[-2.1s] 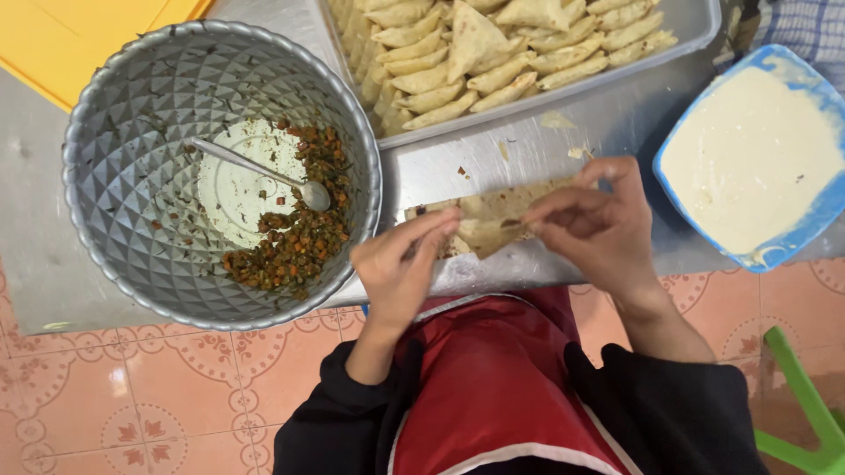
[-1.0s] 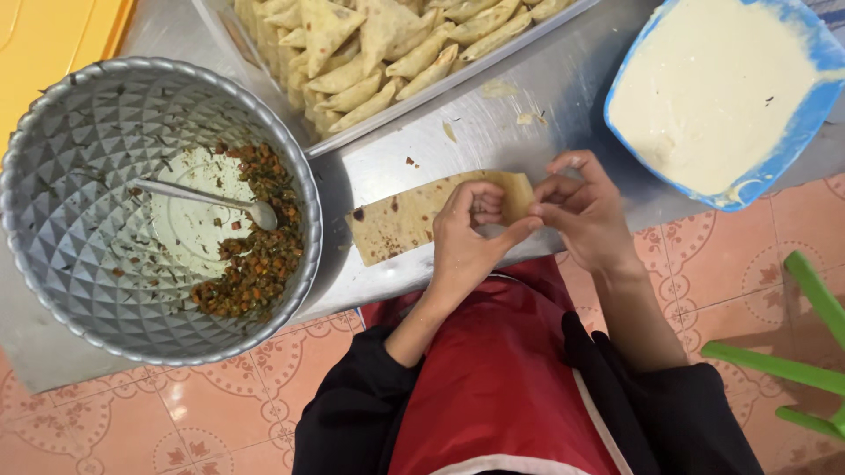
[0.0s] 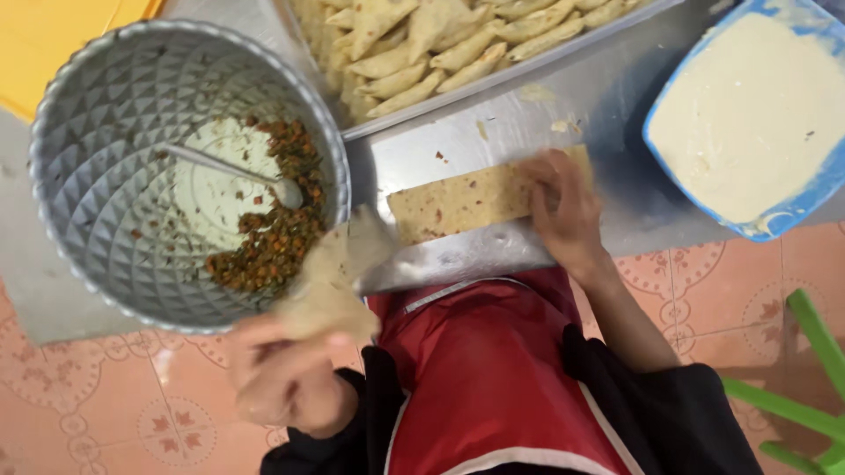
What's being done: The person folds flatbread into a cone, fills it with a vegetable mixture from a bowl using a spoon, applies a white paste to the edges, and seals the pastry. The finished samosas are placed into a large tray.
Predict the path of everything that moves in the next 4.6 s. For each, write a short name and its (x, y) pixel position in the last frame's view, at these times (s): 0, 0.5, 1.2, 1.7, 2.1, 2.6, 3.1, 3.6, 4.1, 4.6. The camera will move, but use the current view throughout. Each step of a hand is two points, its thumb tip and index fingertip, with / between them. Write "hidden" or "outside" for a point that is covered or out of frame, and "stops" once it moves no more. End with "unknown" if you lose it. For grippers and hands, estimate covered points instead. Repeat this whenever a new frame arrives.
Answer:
flatbread samosa wrapper with dark brown spots: (333, 284) (421, 209) (379, 272) (370, 254) (355, 311) (247, 349) (115, 305) (147, 280) (201, 241) (162, 268)
metal spoon: (244, 174) (244, 174) (244, 174) (244, 174) (244, 174) (258, 183) (275, 204) (241, 206) (208, 204) (250, 191)
left hand: (332, 323)/(329, 324) (416, 254)/(399, 243) (377, 262)/(377, 241) (336, 307)/(306, 249) (333, 366)/(315, 344) (290, 391)/(256, 337) (172, 289)/(139, 278) (193, 280)/(155, 278) (246, 263)/(192, 243) (210, 272)/(171, 264)
right hand: (531, 181)/(546, 149) (432, 207)/(480, 132) (443, 288)/(429, 331) (410, 253)/(398, 227) (386, 272)/(351, 278) (227, 163)/(214, 181) (279, 164)/(263, 187) (254, 183)/(247, 192) (271, 183)/(230, 199) (299, 169)/(263, 165)

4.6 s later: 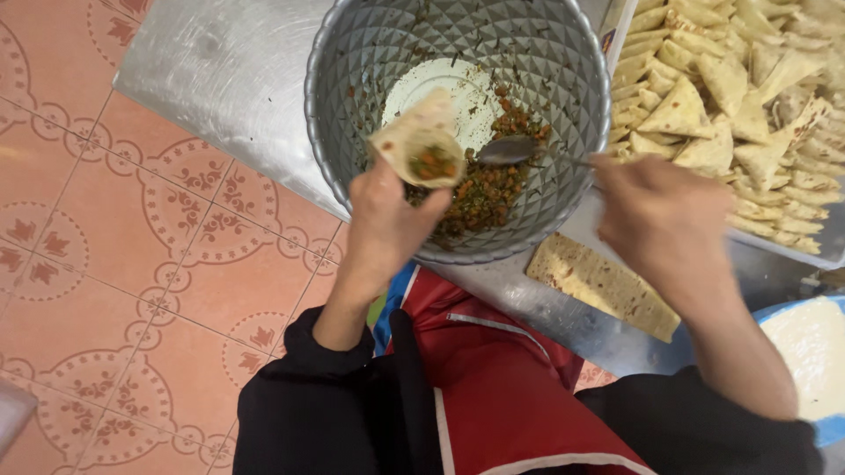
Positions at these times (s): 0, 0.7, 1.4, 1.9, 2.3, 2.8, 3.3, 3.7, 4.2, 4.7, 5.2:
flatbread samosa wrapper with dark brown spots: (421, 145) (413, 154) (455, 163) (537, 209) (546, 208) (575, 201) (579, 215) (579, 263) (628, 312) (667, 322) (678, 349)
metal spoon: (541, 156) (516, 215) (583, 186) (479, 137) stops
left hand: (451, 182)/(433, 150) (441, 194)/(416, 153) (492, 212)/(472, 167) (534, 261)/(516, 203) (524, 250)/(561, 224) (567, 241)/(583, 215) (573, 273)/(573, 240) (576, 274)/(581, 257) (616, 374)/(621, 329) (658, 331)/(684, 297) (701, 329)/(703, 316)
right hand: (615, 180)/(593, 153) (577, 217)/(553, 207) (625, 220)/(621, 206) (550, 241)/(552, 206) (552, 243)/(560, 209) (585, 228)/(612, 186) (588, 269)/(668, 210) (601, 284)/(677, 243) (627, 326)/(684, 285) (634, 333)/(711, 327) (649, 348)/(708, 341)

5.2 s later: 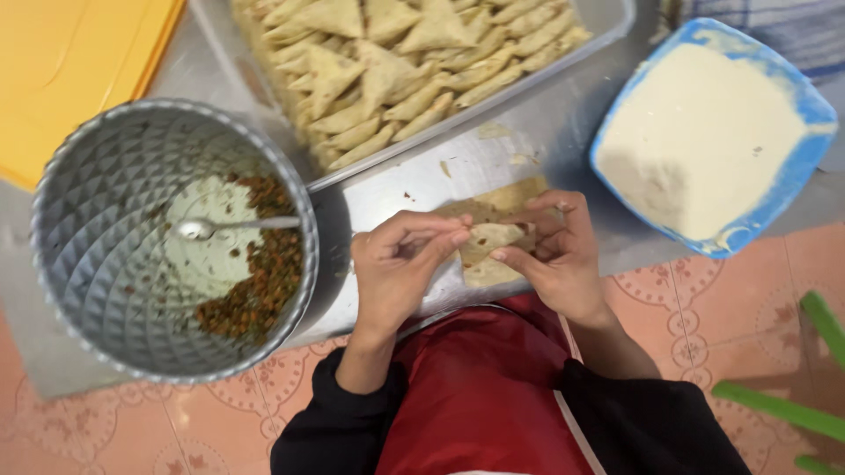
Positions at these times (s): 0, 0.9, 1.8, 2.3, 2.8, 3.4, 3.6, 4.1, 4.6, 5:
flatbread samosa wrapper with dark brown spots: (494, 249) (485, 206) (469, 256) (441, 249) (444, 240) (455, 245) (447, 246) (419, 229) (473, 261) (436, 253)
left hand: (465, 235)/(459, 222) (491, 246)/(482, 209) (474, 283)/(465, 209) (436, 291)/(426, 205) (461, 288)/(441, 204) (466, 296)/(459, 212) (461, 292)/(457, 208) (439, 259)/(411, 191) (459, 295)/(448, 238) (451, 273)/(450, 252)
right hand: (501, 253)/(534, 206) (644, 222)/(639, 190) (469, 213)/(445, 246) (613, 210)/(560, 186) (742, 156)/(765, 127) (644, 225)/(550, 239) (538, 238)/(472, 226) (497, 258)/(503, 202) (494, 239)/(519, 175) (496, 251)/(509, 192)

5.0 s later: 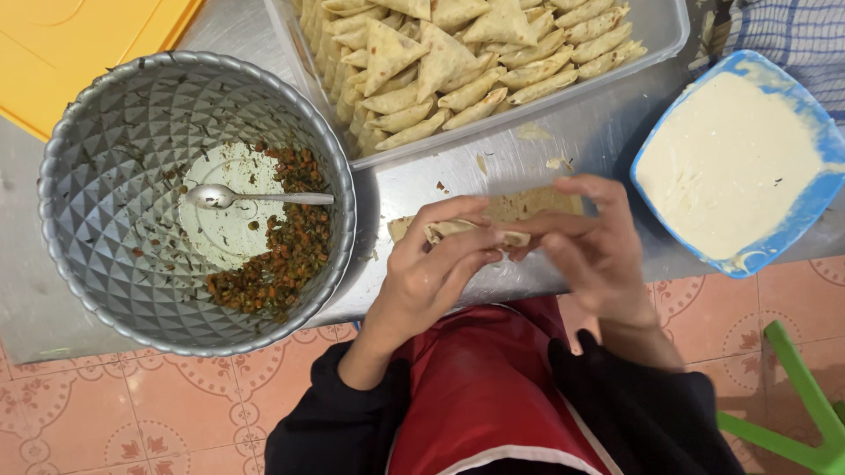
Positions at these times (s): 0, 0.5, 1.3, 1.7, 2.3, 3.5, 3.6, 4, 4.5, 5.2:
flatbread samosa wrapper with dark brown spots: (475, 236) (475, 248) (479, 249) (515, 95) (526, 48) stops
flatbread samosa wrapper: (495, 211) (495, 211) (495, 211) (495, 211) (478, 234) (479, 221) (480, 222) (481, 232) (488, 235) (417, 259)
stack of flatbread strips: (495, 211) (495, 211) (495, 211) (495, 211) (495, 211) (495, 211) (495, 211) (495, 211) (495, 211) (513, 201)
left hand: (489, 259)/(494, 236) (483, 279)/(500, 270) (454, 247)/(455, 232) (420, 226)/(416, 198) (518, 256)/(519, 229) (516, 267)/(498, 237) (513, 262)/(494, 232) (491, 261)/(485, 233) (496, 257)/(500, 248) (391, 258)/(394, 241)
right hand: (537, 240)/(559, 181) (520, 267)/(505, 194) (520, 244)/(552, 189) (558, 114)/(595, 70) (554, 217)/(571, 192) (528, 236)/(539, 203) (522, 233)/(532, 205) (515, 235)/(530, 210) (518, 244)/(533, 206) (484, 213)/(489, 173)

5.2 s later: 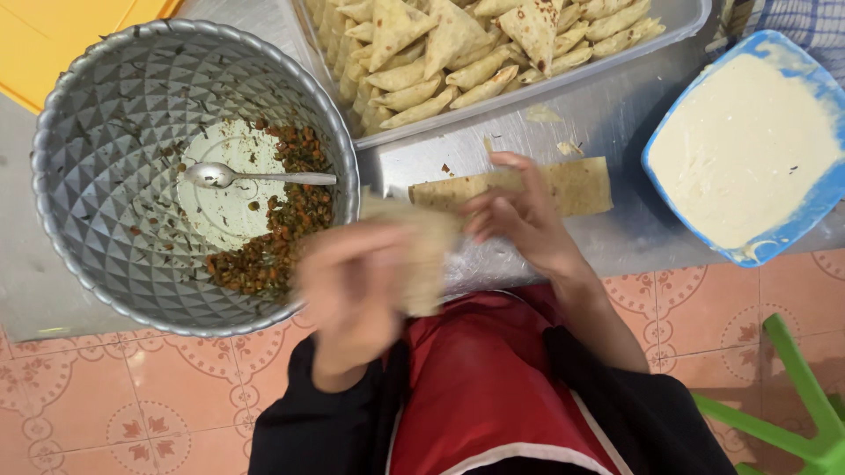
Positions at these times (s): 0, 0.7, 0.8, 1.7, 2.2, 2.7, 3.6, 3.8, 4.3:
flatbread samosa wrapper: (416, 248) (503, 214) (510, 200) (453, 250) (379, 340) (187, 329) (190, 265) (185, 255) (147, 262)
metal spoon: (255, 175) (255, 175) (255, 175) (255, 175) (255, 175) (235, 190) (248, 205) (250, 209) (311, 185)
left hand: (389, 246)/(392, 229) (486, 232)/(489, 195) (488, 234)/(504, 186) (429, 280)/(424, 231) (392, 359)/(395, 328) (279, 333)/(259, 311) (253, 267)/(227, 245) (280, 256)/(248, 237) (250, 252)/(219, 239)
right hand: (483, 204)/(490, 163) (502, 264)/(548, 213) (514, 234)/(578, 183) (485, 253)/(523, 185) (454, 305)/(405, 298) (265, 173)/(220, 170) (273, 187)/(267, 187) (300, 206)/(308, 217) (353, 196)/(331, 184)

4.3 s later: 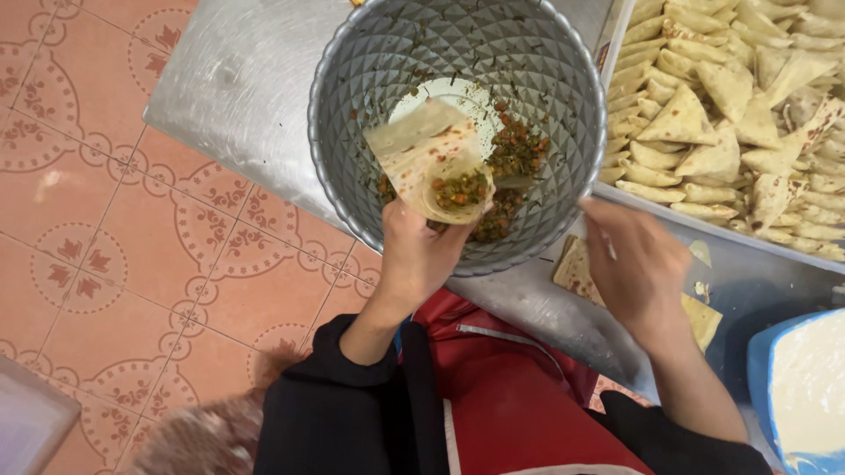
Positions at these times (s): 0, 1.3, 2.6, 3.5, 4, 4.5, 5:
flatbread samosa wrapper: (433, 165) (641, 281) (612, 363) (632, 292) (658, 313) (672, 305) (658, 314)
metal spoon: (548, 187) (499, 155) stops
left hand: (479, 207)/(467, 181) (649, 322)/(656, 300) (612, 377)/(641, 329) (630, 319)/(655, 266) (658, 340)/(673, 284) (684, 331)/(697, 278) (636, 312)/(634, 302)
right hand: (583, 220)/(587, 201) (663, 331)/(721, 271) (624, 375)/(648, 361) unknown

